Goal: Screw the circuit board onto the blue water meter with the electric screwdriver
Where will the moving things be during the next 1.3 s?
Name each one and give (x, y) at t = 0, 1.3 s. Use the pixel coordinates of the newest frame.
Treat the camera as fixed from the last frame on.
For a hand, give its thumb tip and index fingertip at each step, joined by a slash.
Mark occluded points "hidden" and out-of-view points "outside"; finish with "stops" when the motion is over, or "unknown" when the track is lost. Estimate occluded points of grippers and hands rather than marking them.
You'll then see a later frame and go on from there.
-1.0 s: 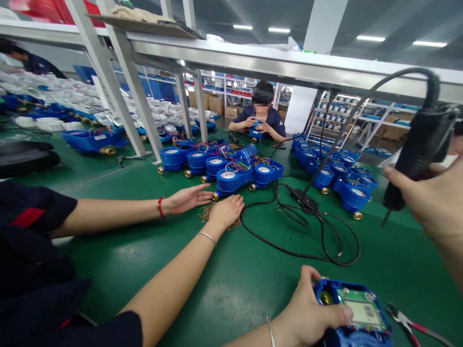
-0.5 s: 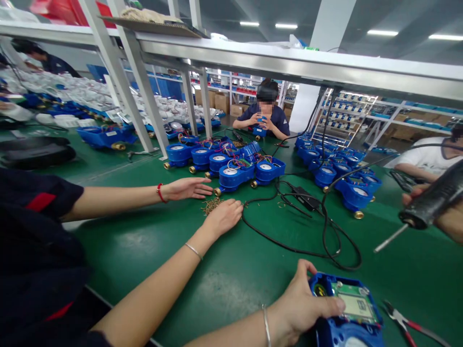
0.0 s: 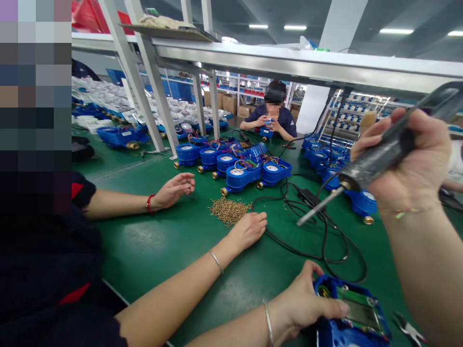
black electric screwdriver: (387, 152) (281, 159)
right hand: (410, 116)/(404, 113) (274, 152)/(279, 145)

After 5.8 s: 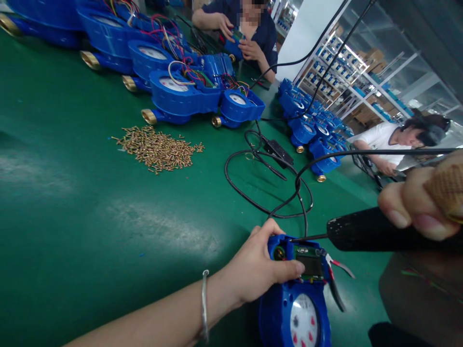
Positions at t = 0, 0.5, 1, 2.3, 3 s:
black electric screwdriver: hidden hidden hidden (261, 98) outside
blue water meter with circuit board: (297, 292) (297, 293) (297, 286) (294, 268) (301, 306)
left hand: (305, 273)/(286, 246) (305, 271)/(284, 246) (306, 291)/(279, 250) (300, 294)/(276, 248) (259, 199)/(251, 179)

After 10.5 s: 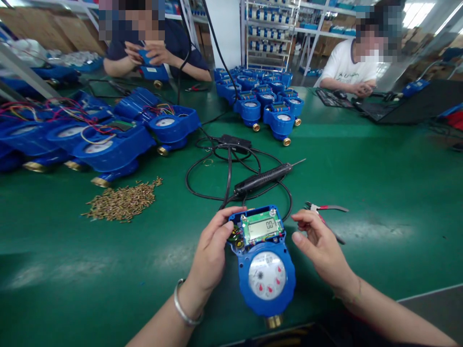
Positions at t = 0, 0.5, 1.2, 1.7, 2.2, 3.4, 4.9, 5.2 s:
blue water meter with circuit board: (263, 260) (262, 259) (261, 259) (268, 255) (269, 255) (259, 264) (282, 270) (282, 265)
left hand: (233, 220)/(241, 210) (228, 225)/(237, 217) (234, 229)/(236, 220) (268, 227)/(250, 193) (272, 228)/(252, 201) (217, 258)/(225, 242) (247, 266)/(240, 243) (254, 254)/(246, 234)
right hand: (293, 235)/(293, 219) (289, 227)/(283, 215) (281, 224)/(279, 216) (281, 224)/(280, 213) (281, 224)/(279, 212) unknown

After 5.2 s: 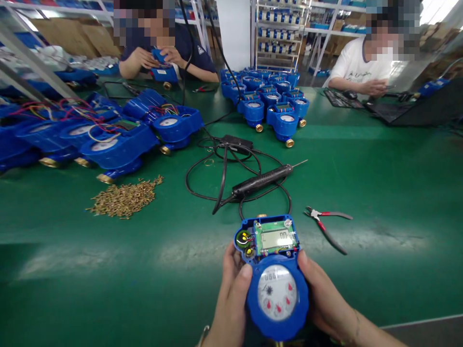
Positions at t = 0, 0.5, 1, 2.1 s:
blue water meter with circuit board: (275, 275) (273, 277) (270, 278) (289, 247)
left hand: (245, 262)/(240, 238) (231, 237)/(247, 221) (236, 250)/(245, 233) (248, 245)/(254, 219)
right hand: (295, 251)/(272, 249) (299, 268)/(282, 242) (296, 266)/(287, 244) (317, 263)/(297, 230)

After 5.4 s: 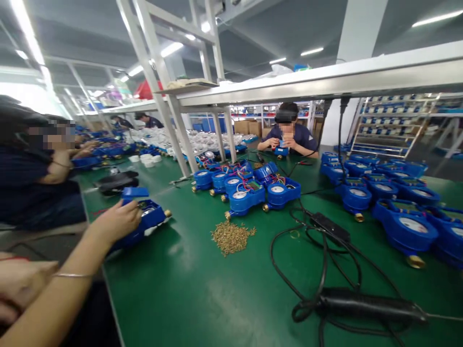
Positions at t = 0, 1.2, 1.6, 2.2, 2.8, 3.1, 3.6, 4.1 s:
blue water meter with loose wires: (246, 199) (236, 191) outside outside hidden hidden hidden hidden
LCD circuit board in blue tray: hidden hidden (284, 330) outside outside outside outside outside
left hand: (292, 301)/(288, 285) (239, 199)/(228, 190) outside unknown

